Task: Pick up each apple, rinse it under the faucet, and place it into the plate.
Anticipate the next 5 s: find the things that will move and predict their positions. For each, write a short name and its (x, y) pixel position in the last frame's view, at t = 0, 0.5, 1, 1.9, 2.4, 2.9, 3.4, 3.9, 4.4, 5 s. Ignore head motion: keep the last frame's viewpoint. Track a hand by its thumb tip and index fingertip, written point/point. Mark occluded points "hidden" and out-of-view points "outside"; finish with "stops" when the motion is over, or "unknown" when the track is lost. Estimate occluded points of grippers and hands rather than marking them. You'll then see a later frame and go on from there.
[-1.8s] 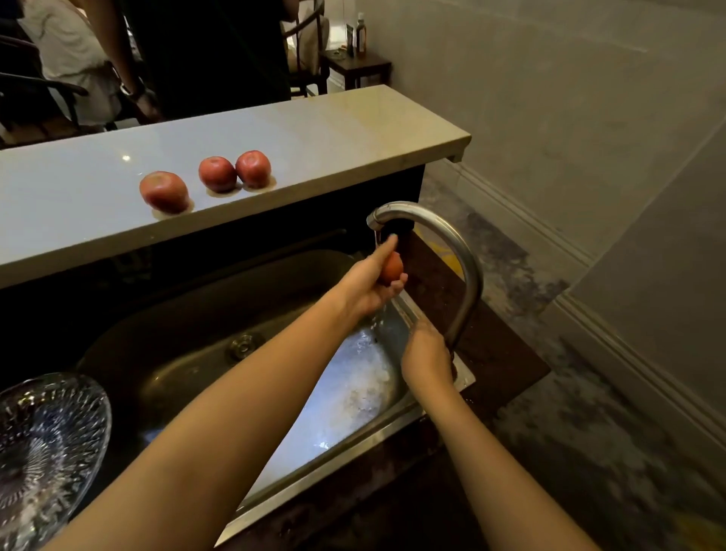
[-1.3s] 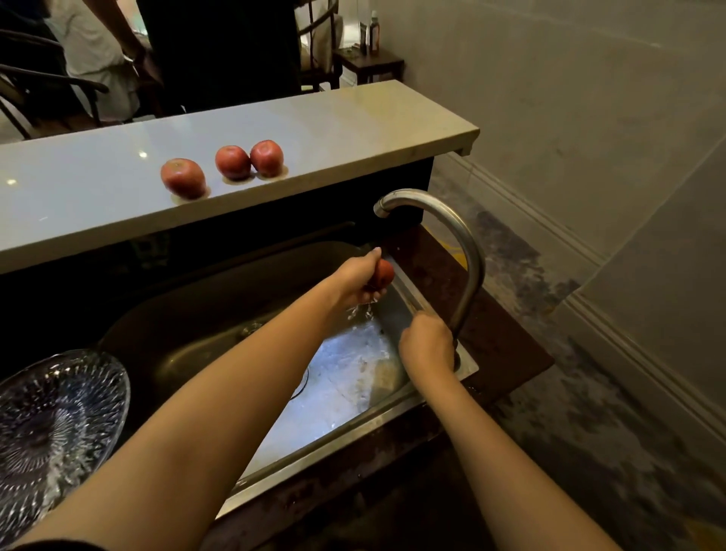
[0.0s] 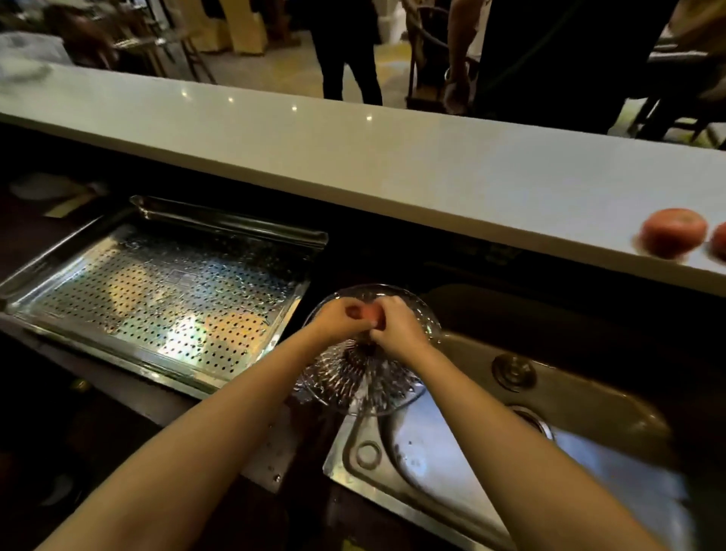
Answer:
red apple: (369, 315) (364, 317) hidden hidden (328, 328) (328, 328) hidden hidden hidden hidden
red-yellow apple: (673, 232) (673, 232) (673, 232) (673, 230) (717, 264) outside outside outside outside outside
left hand: (373, 326)/(368, 314) (357, 329)/(362, 309) (372, 327)/(381, 298) (694, 254)/(686, 204) outside outside outside outside outside outside
right hand: (369, 329)/(373, 305) (357, 331)/(367, 303) (400, 327)/(411, 296) (636, 322)/(712, 253) (652, 342)/(711, 275) outside outside outside outside outside

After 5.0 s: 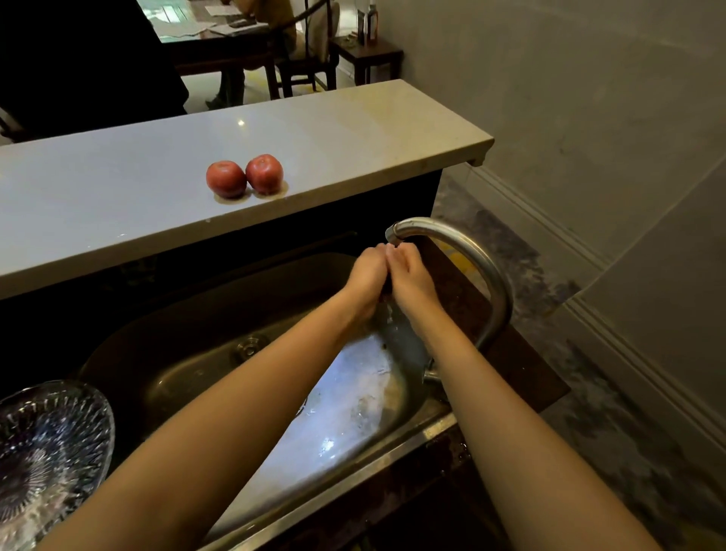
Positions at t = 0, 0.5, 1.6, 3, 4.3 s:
red-yellow apple: (396, 272) (396, 268) (403, 281) (399, 299) (320, 307)
left hand: (388, 249)/(405, 258) (399, 247)/(405, 253) (401, 263)/(419, 268) (398, 268)/(412, 287) (326, 314)/(316, 295)
right hand: (390, 247)/(382, 253) (401, 245)/(386, 256) (409, 258)/(392, 263) (427, 355)/(431, 337) (308, 326)/(312, 291)

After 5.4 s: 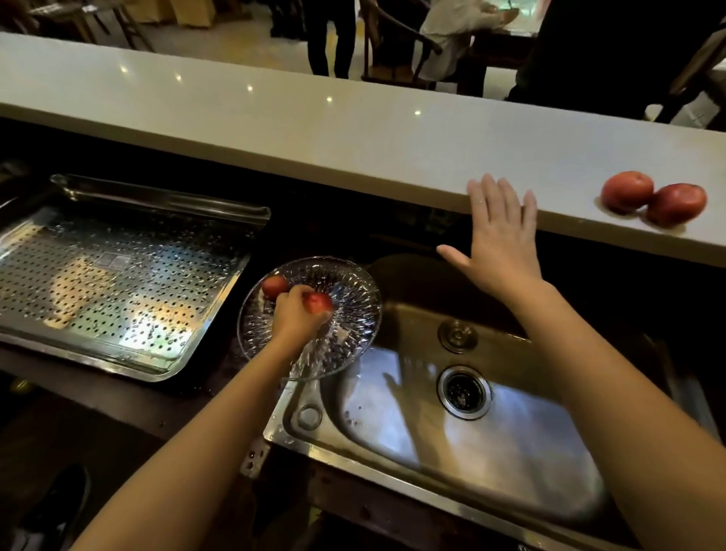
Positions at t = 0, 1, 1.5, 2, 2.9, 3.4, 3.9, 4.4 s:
dark red apple: (626, 191) (626, 191) (626, 191) (630, 189) (671, 385) (691, 392) outside outside
left hand: (332, 313)/(312, 289) (391, 270)/(382, 243) (616, 204)/(591, 158) (649, 209)/(639, 170) (680, 422)/(692, 377) (706, 428)/(717, 390) outside outside
right hand: (440, 242)/(475, 178) (454, 245)/(476, 173) (676, 251)/outside (617, 287)/(718, 229) (719, 493)/outside outside/(721, 505) outside/(718, 503) outside

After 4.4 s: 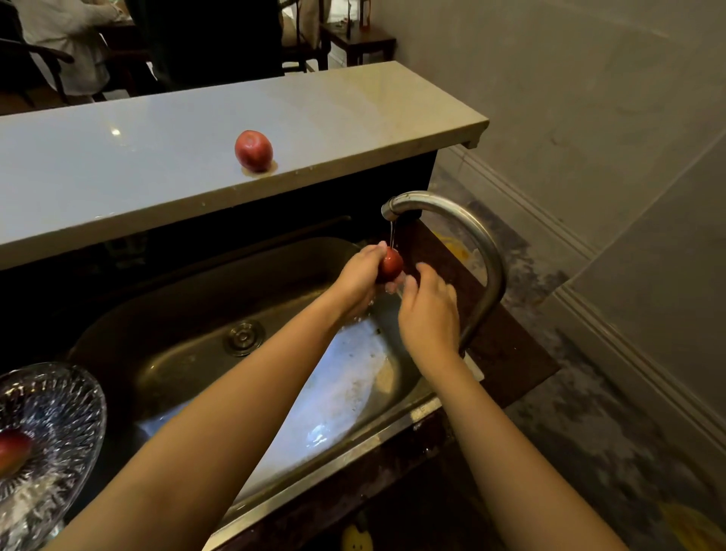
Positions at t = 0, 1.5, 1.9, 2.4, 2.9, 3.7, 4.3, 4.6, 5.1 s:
dark red apple: (389, 264) (385, 252) (382, 253) (387, 271) (396, 273) (399, 262) (364, 266) (286, 263) (25, 318)
metal faucet lever: hidden (419, 323) (417, 317) (415, 309) (413, 302) (417, 312) (412, 309) hidden hidden
left hand: (383, 243)/(394, 254) (377, 237)/(397, 240) (372, 234)/(396, 252) (374, 250)/(400, 264) (391, 243)/(407, 266) (416, 246)/(410, 254) (382, 269)/(371, 261) (309, 268)/(288, 250) (69, 332)/(51, 298)
right hand: (409, 274)/(419, 256) (391, 231)/(372, 236) (385, 227)/(373, 242) (413, 245)/(387, 248) (419, 322)/(410, 310) (422, 335)/(409, 326) (414, 330)/(410, 338) (361, 317)/(363, 302) (81, 238)/(67, 191)

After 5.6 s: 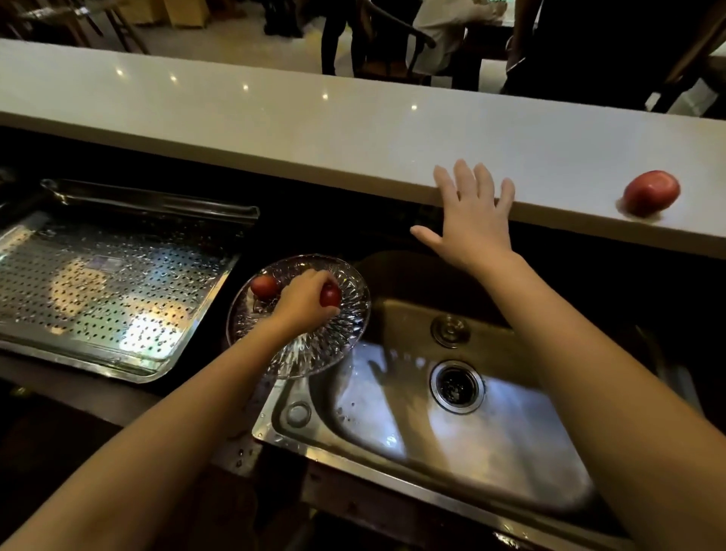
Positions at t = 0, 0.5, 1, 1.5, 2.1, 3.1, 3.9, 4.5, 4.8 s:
dark red apple: (329, 294) (337, 305) (333, 309) stops
red apple: (651, 192) (651, 192) (651, 192) (672, 195) (714, 376) outside hidden hidden outside
metal faucet lever: hidden hidden hidden hidden (718, 466) (725, 466) outside stops
left hand: (339, 310)/(336, 282) (349, 317)/(339, 289) (435, 192)/(429, 158) (694, 207)/(692, 165) outside outside outside outside outside
right hand: (414, 223)/(440, 164) (424, 226)/(439, 165) (479, 226)/(486, 183) (670, 386)/(671, 367) (714, 519)/(699, 498) (718, 479)/(721, 478) outside outside outside

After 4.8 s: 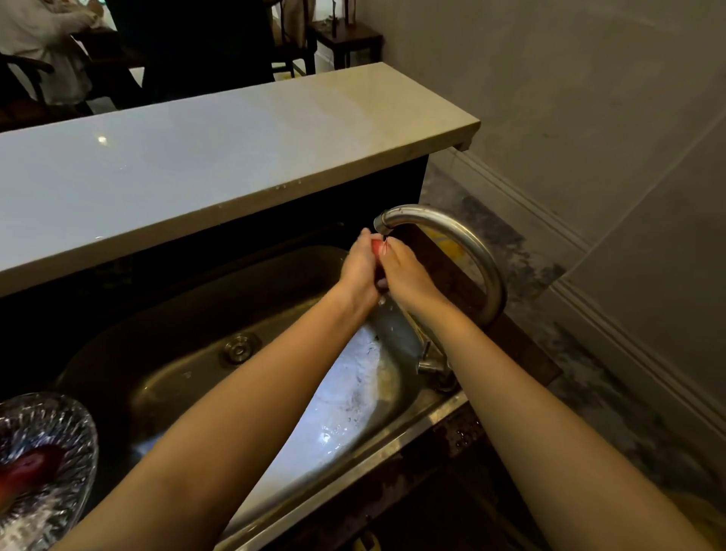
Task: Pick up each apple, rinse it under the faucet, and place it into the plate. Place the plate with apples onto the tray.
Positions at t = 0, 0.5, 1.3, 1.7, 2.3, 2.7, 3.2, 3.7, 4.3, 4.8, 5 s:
red apple: hidden hidden hidden outside outside outside outside outside (66, 415) hidden hidden
red-yellow apple: (5, 485) (5, 485) (5, 485) (5, 485) (5, 485) (5, 485) (5, 485) (2, 472) (128, 392) (202, 386) (163, 390)
dark red apple: (37, 466) (37, 466) (37, 466) (37, 466) (37, 466) (37, 466) (37, 466) (37, 466) (139, 393) (207, 373) (167, 377)
red apple: (378, 248) (389, 265) (387, 271) (360, 295) (243, 360) (59, 478) outside outside hidden hidden hidden
clear glass plate: (32, 474) (32, 474) (32, 474) (32, 474) (32, 474) (32, 474) (32, 474) (55, 481) (147, 426) (213, 413) (187, 409)
metal faucet lever: (417, 331) (404, 308) (407, 318) (405, 326) (404, 336) (404, 336) hidden hidden hidden hidden hidden
left hand: (372, 231)/(392, 239) (381, 235)/(399, 257) (409, 269)/(395, 264) (375, 305)/(367, 281) (251, 373)/(243, 335) (96, 476)/(58, 444) outside (17, 513)/outside (125, 416)/(124, 372) (195, 396)/(191, 359) (155, 401)/(148, 362)
right hand: (385, 240)/(375, 242) (406, 331)/(412, 322) (424, 342)/(420, 330) (389, 311)/(405, 318) (227, 366)/(245, 345) (81, 434)/(103, 434) (75, 462)/(80, 494) (94, 457)/(77, 489) (171, 393)/(159, 423) (219, 365)/(233, 382) (185, 368)/(204, 379)

